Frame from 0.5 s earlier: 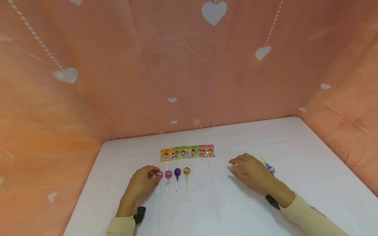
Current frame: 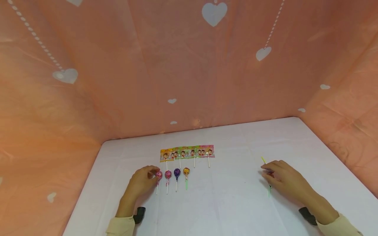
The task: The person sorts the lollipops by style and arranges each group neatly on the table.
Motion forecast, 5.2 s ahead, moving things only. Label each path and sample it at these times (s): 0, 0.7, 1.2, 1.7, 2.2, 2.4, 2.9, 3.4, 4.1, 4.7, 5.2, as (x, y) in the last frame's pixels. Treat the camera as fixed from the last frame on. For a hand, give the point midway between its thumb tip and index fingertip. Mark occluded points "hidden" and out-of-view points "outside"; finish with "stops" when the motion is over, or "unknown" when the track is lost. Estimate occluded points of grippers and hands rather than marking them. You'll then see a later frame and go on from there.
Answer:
red lollipop with green stick: (270, 184) (269, 182) (268, 182) (266, 180) (256, 177) (252, 176) (241, 174) (227, 173) (210, 173) (196, 175) (196, 176)
right hand: (259, 173) (264, 178) (264, 177) (262, 174) (252, 170) (248, 170) (236, 167) (223, 167) (205, 168) (191, 171) (190, 172)

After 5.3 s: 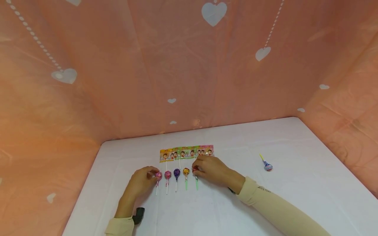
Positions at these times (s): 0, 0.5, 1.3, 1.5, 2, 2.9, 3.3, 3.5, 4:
blue lollipop with yellow stick: (266, 164) (266, 164) (267, 164) (266, 165) (265, 168) (266, 167) (257, 165) (252, 165) (238, 165)
right hand: (190, 172) (215, 169) (266, 167) (266, 167) (267, 164) (265, 163) (256, 161) (252, 161) (237, 160)

